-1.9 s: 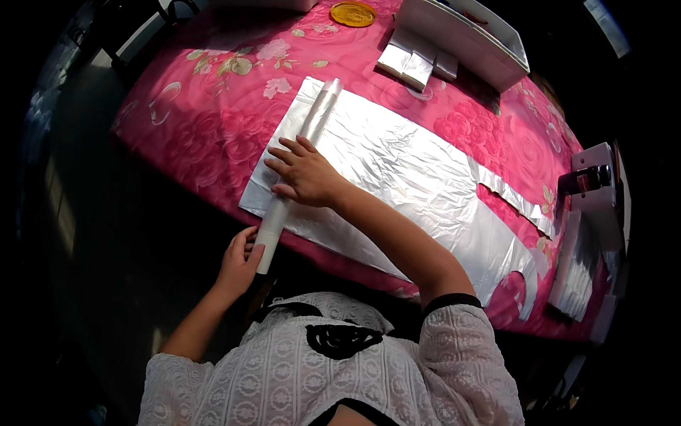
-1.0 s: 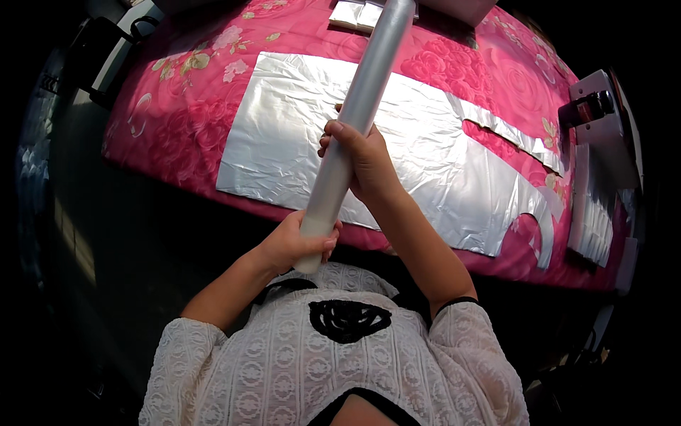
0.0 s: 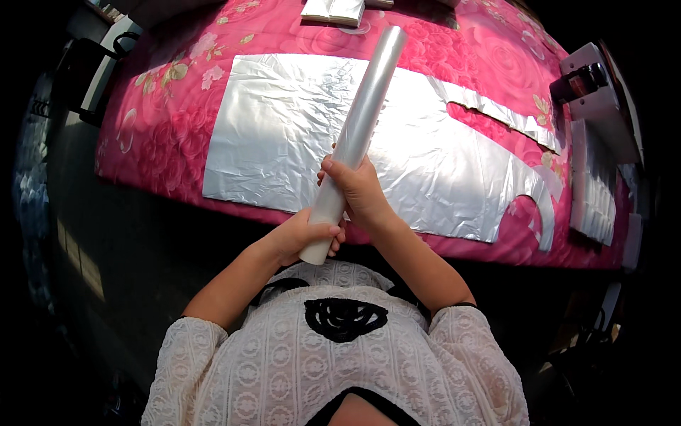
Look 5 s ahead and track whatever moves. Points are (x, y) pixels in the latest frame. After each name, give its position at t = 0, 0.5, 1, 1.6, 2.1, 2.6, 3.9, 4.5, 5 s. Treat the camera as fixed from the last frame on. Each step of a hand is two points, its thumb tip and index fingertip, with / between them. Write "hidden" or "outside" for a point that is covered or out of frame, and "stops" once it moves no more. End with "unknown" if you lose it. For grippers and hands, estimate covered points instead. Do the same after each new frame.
white plastic tube: (354, 144) (335, 194) (328, 197) (319, 220) (365, 167) (404, 155) (383, 88) stops
thin translucent plastic apron: (362, 125) (354, 173) (348, 173) (390, 138) (375, 131) (368, 151) (362, 165) (368, 136) (362, 133)
left hand: (340, 225)/(343, 226) (306, 236)/(312, 246) (301, 248)/(306, 244) (252, 264)/(259, 243) (350, 238)/(365, 194) (353, 250)/(367, 203) (339, 229)/(357, 213) (358, 180)/(356, 138) (359, 183)/(359, 143)
right hand: (325, 162)/(334, 148) (416, 87)/(415, 86) (388, 110)/(388, 117) (440, 81)/(440, 83) (404, 75)/(406, 74) (411, 168)/(414, 141) (372, 216)/(356, 192) (371, 153)/(377, 169) (373, 170)/(371, 133)

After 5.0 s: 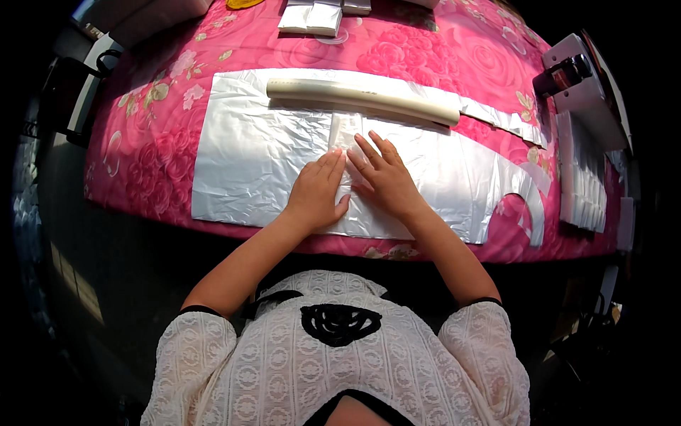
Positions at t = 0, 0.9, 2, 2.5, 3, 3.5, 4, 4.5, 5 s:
white plastic tube: (364, 98) (364, 98) (364, 98) (364, 98) (364, 98) (364, 98) (361, 161) (390, 169) (399, 176)
thin translucent plastic apron: (344, 148) (353, 184) (357, 171) (348, 169) (283, 250) (400, 57) stops
thin translucent plastic apron: hidden hidden hidden hidden hidden hidden (331, 156) (331, 156) (349, 156)
left hand: (345, 195)/(342, 155) (339, 214)/(348, 192) (369, 200)/(349, 145) (328, 218)/(326, 197) (288, 257)/(290, 254) (299, 236)/(298, 214) (356, 221)/(360, 179) (397, 228)/(399, 180) (407, 235)/(410, 192)
right hand: (358, 182)/(353, 145) (374, 201)/(362, 192) (357, 167)/(370, 180) (345, 171)/(349, 144) (288, 254)/(284, 237) (402, 60)/(413, 57) (384, 213)/(389, 187) (509, 179)/(513, 169) (496, 179)/(508, 174)

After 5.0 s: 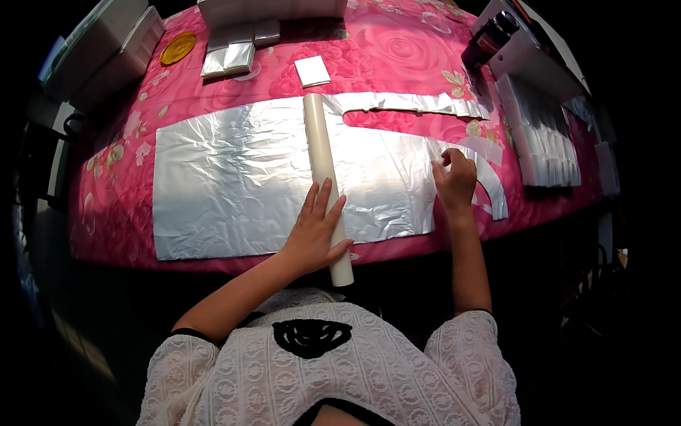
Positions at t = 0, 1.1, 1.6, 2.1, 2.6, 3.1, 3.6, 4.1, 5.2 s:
white plastic tube: (326, 186) (329, 189) (328, 184) (331, 192) (346, 193) (344, 192) (345, 194) (350, 191) (179, 207)
thin translucent plastic apron: (296, 179) (298, 178) (295, 176) (286, 180) (281, 181) (276, 179) (274, 184) (276, 174) (206, 177)
left hand: (349, 241)/(342, 199) (350, 245)/(345, 204) (320, 213)/(326, 214) (160, 199)/(162, 187) (328, 211)/(328, 174) (334, 209)/(327, 174) (334, 210)/(328, 176) (335, 216)/(328, 176) (204, 283)/(181, 270)
right hand: (437, 164)/(446, 155) (481, 174)/(485, 172) (316, 263)/(320, 247) (334, 275)/(349, 269) (349, 274)/(361, 274) (338, 114)/(334, 126) (408, 48)/(407, 36) (195, 243)/(180, 202) (156, 221)/(146, 194)

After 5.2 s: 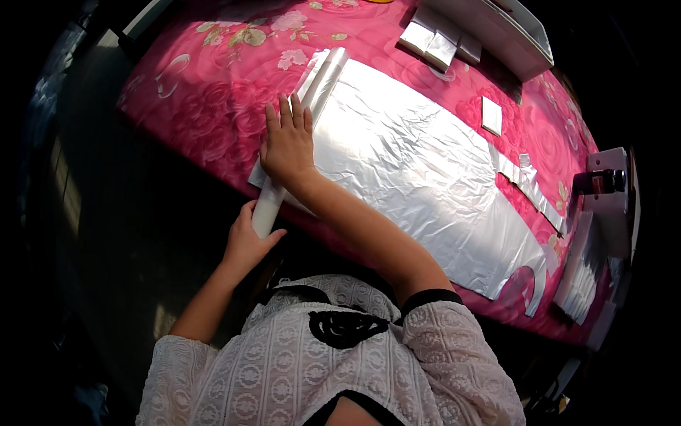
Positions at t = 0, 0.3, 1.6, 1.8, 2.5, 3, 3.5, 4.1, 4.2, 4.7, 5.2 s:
white plastic tube: (296, 138) (298, 151) (372, 221) (363, 226) (305, 262) (418, 211) (420, 204) (451, 210) (425, 225) (449, 128) (447, 136)
thin translucent plastic apron: (304, 117) (305, 129) (393, 204) (388, 205) (458, 193) (423, 179) (424, 182) (407, 206) (406, 197) (406, 199) (408, 212)
left hand: (280, 232)/(259, 204) (267, 258)/(297, 237) (339, 250)/(333, 258) (334, 260)/(329, 262) (251, 293)/(261, 281) (389, 236)/(402, 217) (382, 281)/(401, 238) (375, 271)/(402, 239) (376, 268)/(401, 245) (375, 266)/(401, 255) (378, 259)/(404, 246)
right hand: (264, 137)/(272, 103) (292, 122)/(306, 104) (446, 149)/(445, 145) (460, 151)/(455, 149) (518, 171)/(515, 173) (469, 142)/(467, 143) (425, 209)/(433, 183) (458, 229)/(465, 205) (434, 234)/(435, 210) (451, 143)/(449, 117) (411, 245)/(405, 223)

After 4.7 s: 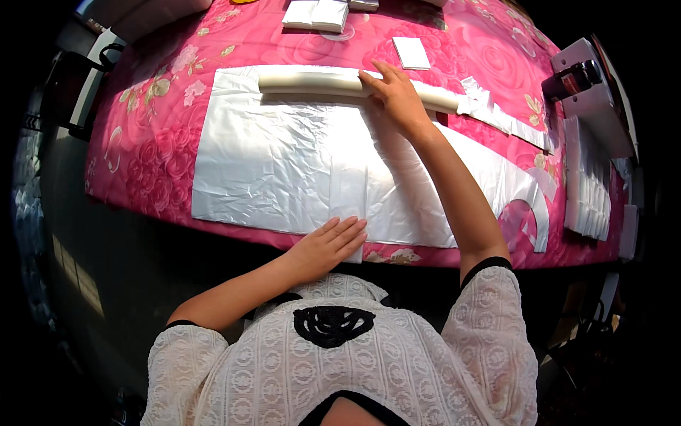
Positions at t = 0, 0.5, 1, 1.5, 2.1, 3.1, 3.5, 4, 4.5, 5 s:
thin translucent plastic apron: (348, 176) (349, 189) (352, 156) (352, 149) (355, 155) (347, 160) (354, 162) (343, 162) (281, 252) (418, 67)
left hand: (340, 254)/(362, 234) (333, 247)/(352, 226) (332, 180)/(318, 147) (355, 217)/(347, 168) (335, 191)/(336, 187) (334, 172)/(306, 133) (370, 192)/(345, 135) (310, 219)/(313, 202) (286, 261)/(286, 256) (291, 250)/(293, 235)
right hand: (375, 100)/(359, 75) (367, 221)/(350, 201) (362, 176)/(363, 181) (359, 180)/(370, 161) (376, 168)/(356, 153) (358, 160)/(370, 176) (356, 161)/(370, 175) (340, 164)/(344, 133) (285, 243)/(278, 229) (428, 63)/(429, 67)

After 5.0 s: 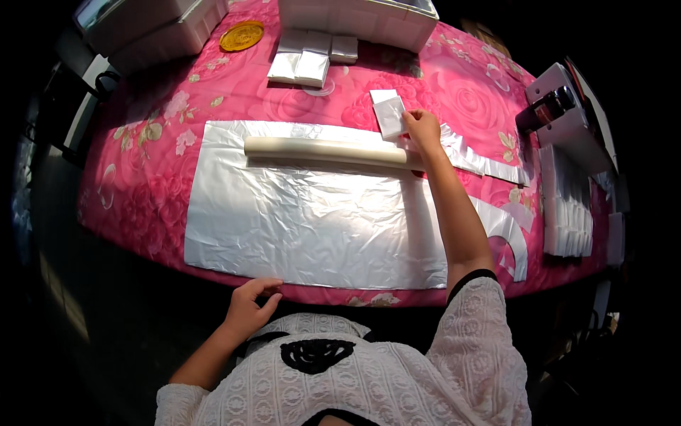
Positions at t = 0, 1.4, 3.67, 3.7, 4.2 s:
white plastic tube: (337, 152) (409, 191) (377, 233) stops
thin translucent plastic apron: (392, 118) (393, 97) stops
thin translucent plastic apron: hidden (337, 206) (405, 227) (410, 230) (349, 223)
left hand: (278, 297)/(279, 283) (318, 300)/(326, 284) (393, 287)/(396, 251) (396, 286)/(396, 250) (338, 260)/(336, 261)
right hand: (402, 112)/(403, 115) (406, 250)/(426, 221) (475, 245)/(473, 243) (461, 253)/(459, 249) (348, 296)/(348, 270)

